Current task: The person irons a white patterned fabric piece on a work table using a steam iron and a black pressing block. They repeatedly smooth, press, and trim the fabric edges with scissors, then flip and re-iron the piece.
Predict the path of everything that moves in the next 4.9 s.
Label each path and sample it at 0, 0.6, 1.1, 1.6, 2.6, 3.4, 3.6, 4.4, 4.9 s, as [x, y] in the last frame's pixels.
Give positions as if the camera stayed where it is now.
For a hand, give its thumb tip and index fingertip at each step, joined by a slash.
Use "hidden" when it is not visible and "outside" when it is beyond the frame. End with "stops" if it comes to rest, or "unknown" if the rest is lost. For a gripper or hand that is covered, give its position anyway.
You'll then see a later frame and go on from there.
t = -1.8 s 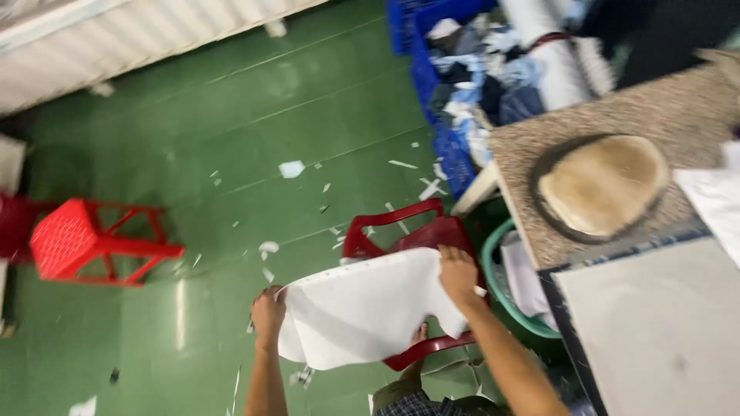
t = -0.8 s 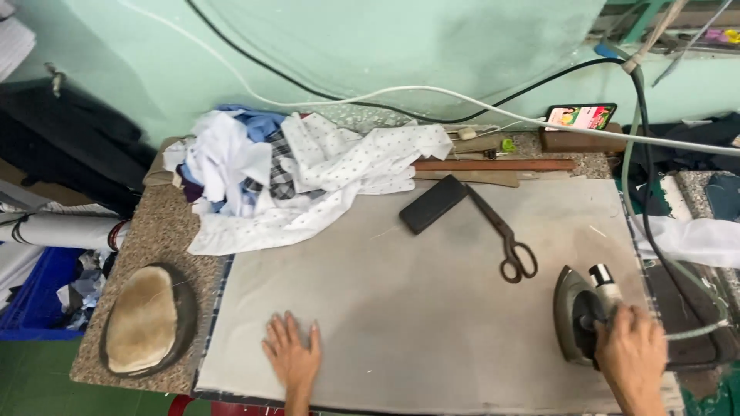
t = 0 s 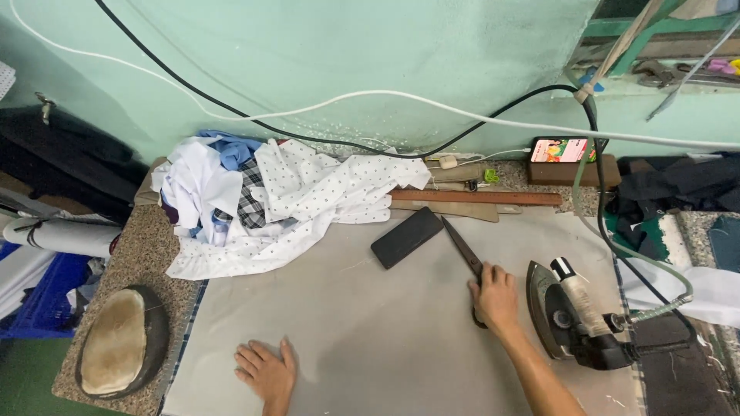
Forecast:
white patterned fabric panel with blue marks: [260, 250] [260, 250] [260, 250] [260, 250] [260, 250] [354, 333] [374, 338] [391, 357] [390, 351]
large dark scissors: [476, 270] [465, 239] stops
black pressing block: [407, 237] [407, 237] [408, 234] [415, 219] stops
left hand: [284, 342]/[248, 342] [282, 339]/[249, 342] [415, 274]/[399, 251] [418, 260]/[404, 237] [265, 328]/[253, 310] [276, 332]/[258, 309] [277, 332]/[260, 309] [297, 337]/[279, 317] [376, 395]/[384, 361]
right hand: [470, 282]/[486, 262] [466, 251]/[469, 227] [463, 246]/[466, 229] [466, 243]/[469, 227] [334, 245]/[325, 230] [433, 377]/[435, 360] [456, 390]/[462, 376] [462, 415]/[472, 400] [587, 325]/[596, 307]

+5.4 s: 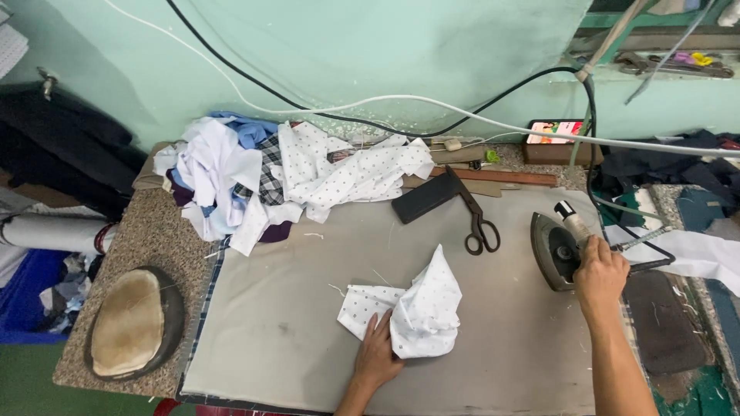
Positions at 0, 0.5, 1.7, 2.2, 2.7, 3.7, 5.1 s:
white patterned fabric panel with blue marks: [414, 312] [405, 310] [411, 325] [423, 335] [323, 315] [354, 325] [435, 341]
left hand: [405, 349]/[407, 322] [380, 331]/[380, 319] [330, 308]/[347, 298] [295, 300]/[308, 298] [266, 287]/[260, 272] [415, 346]/[428, 332] [371, 326]/[371, 323]
right hand: [587, 254]/[594, 235] [449, 331]/[455, 310] [550, 347]/[541, 323] [551, 341]/[576, 319] [478, 326]/[502, 308] [436, 374]/[460, 341] [404, 364]/[409, 310]

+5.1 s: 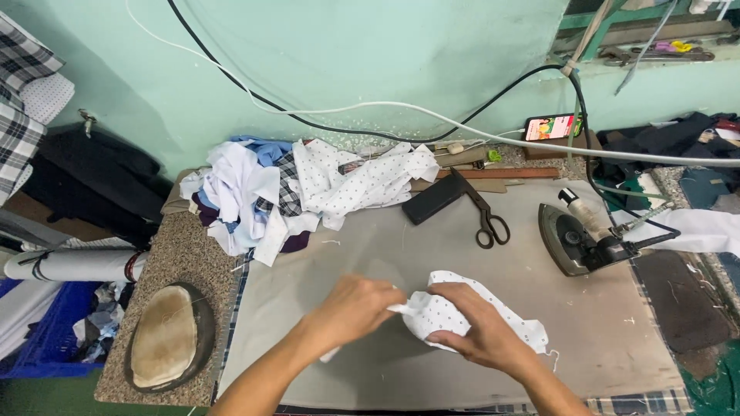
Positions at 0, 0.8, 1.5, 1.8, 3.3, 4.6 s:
white patterned fabric panel with blue marks: [457, 310] [416, 281] [411, 296] [415, 333] [408, 337] [403, 326]
left hand: [395, 309]/[395, 306] [278, 224]/[285, 226] [265, 337]/[272, 327] [268, 388]/[279, 372] [368, 283]/[366, 279] [372, 273]/[369, 258]
right hand: [429, 339]/[430, 290] [573, 268]/[573, 274] [562, 341]/[543, 320] [597, 393]/[567, 368] [416, 279]/[419, 279] [489, 247]/[504, 243]

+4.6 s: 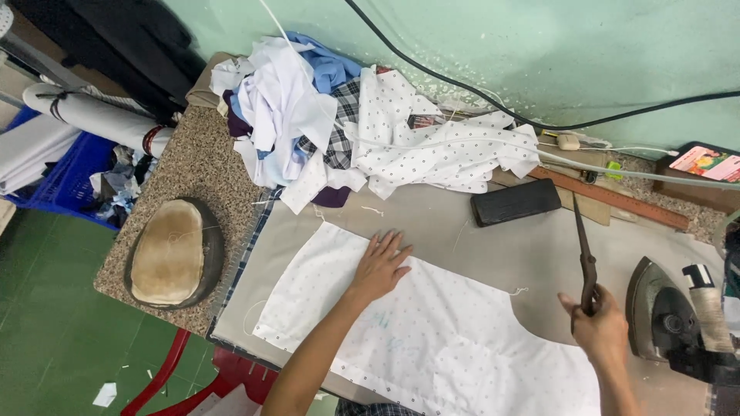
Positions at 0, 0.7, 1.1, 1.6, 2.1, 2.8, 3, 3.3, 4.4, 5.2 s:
white patterned fabric panel with blue marks: [428, 329] [428, 329] [428, 329] [428, 329] [428, 329] [438, 359] [449, 383] [425, 362] stops
steam iron: [676, 321] [676, 321] [676, 321] [676, 321] [676, 321] [676, 321] [676, 321] [676, 321] [671, 324] [393, 338]
large dark scissors: [587, 266] [481, 283] [476, 277] [506, 281] [583, 265] [579, 259] stops
black pressing block: [516, 202] [516, 202] [516, 202] [516, 202] [516, 202] [516, 202] [516, 202] [516, 202] [453, 358] [305, 308]
left hand: [409, 266]/[411, 247] [414, 251]/[405, 203] [415, 251]/[406, 203] [404, 224]/[405, 203] [393, 256]/[386, 231] [344, 367]/[337, 333] [344, 407]/[337, 369] [396, 347]/[388, 313] [459, 376]/[458, 343] [312, 321]/[293, 304]
right hand: [565, 296]/[582, 295] [501, 308]/[499, 300] [492, 305]/[499, 286] [517, 315]/[523, 299] [572, 298]/[585, 278] outside outside [556, 405]/[580, 384] [679, 297]/[681, 308] [360, 346]/[379, 321]

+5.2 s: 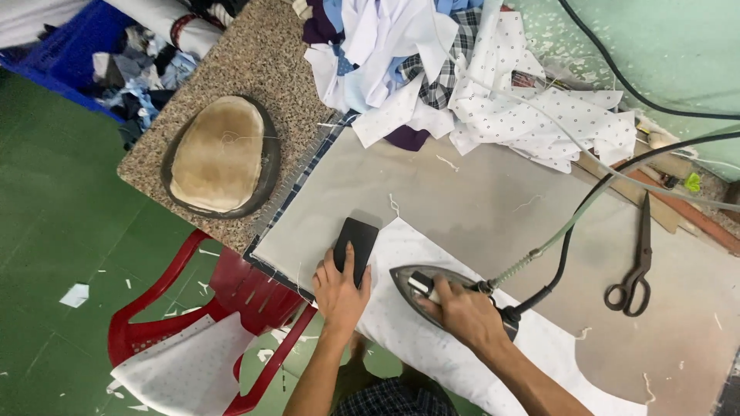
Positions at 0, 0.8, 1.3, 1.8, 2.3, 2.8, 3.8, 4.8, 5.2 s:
steam iron: [451, 300] [428, 232] [436, 244] [444, 293] [383, 257] [369, 247] [415, 230] [411, 214] [477, 215]
black pressing block: [353, 252] [356, 252] [537, 358] [542, 358] [542, 358] [542, 358] [542, 358] [490, 331] [392, 238]
left hand: [368, 266]/[349, 244] [365, 269]/[349, 249] [559, 377]/[563, 367] [373, 293]/[344, 278] [358, 292]/[324, 277] [359, 293]/[323, 278] [357, 295]/[322, 279] [488, 348]/[497, 326] [399, 261]/[393, 239]
right hand: [419, 302]/[438, 281] [402, 224]/[422, 213] [414, 232]/[424, 220] [418, 309]/[425, 284] [352, 272]/[366, 251] [336, 256]/[349, 234] [387, 236]/[402, 219] [381, 212]/[401, 194] [464, 195]/[471, 180]

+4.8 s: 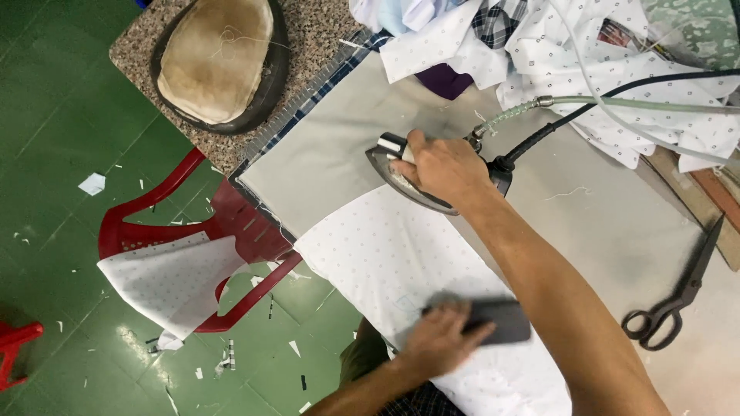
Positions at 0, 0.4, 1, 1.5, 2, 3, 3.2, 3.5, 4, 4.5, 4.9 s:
steam iron: [430, 173] [511, 193] [462, 243] [497, 287] [513, 301] [546, 327] [546, 329] [545, 325] [544, 326] [567, 345] [587, 371]
black pressing block: [483, 322] [402, 196] [398, 170] [381, 184] stops
left hand: [476, 340]/[493, 320] [402, 223]/[401, 197] [392, 187]/[395, 177] [502, 362]/[497, 353] [595, 397]/[562, 352] [610, 406]/[574, 370] outside/[572, 369] outside/[577, 380] [607, 404]/[574, 359] outside/[585, 403] outside
right hand: [395, 162]/[424, 147] [499, 165]/[514, 149] [429, 236]/[445, 223] [467, 269]/[489, 265] [479, 284]/[505, 273] [510, 316]/[532, 305] [511, 317]/[533, 306] [506, 313]/[533, 301] [511, 316]/[533, 306] [531, 327]/[550, 323] [550, 345]/[577, 345]

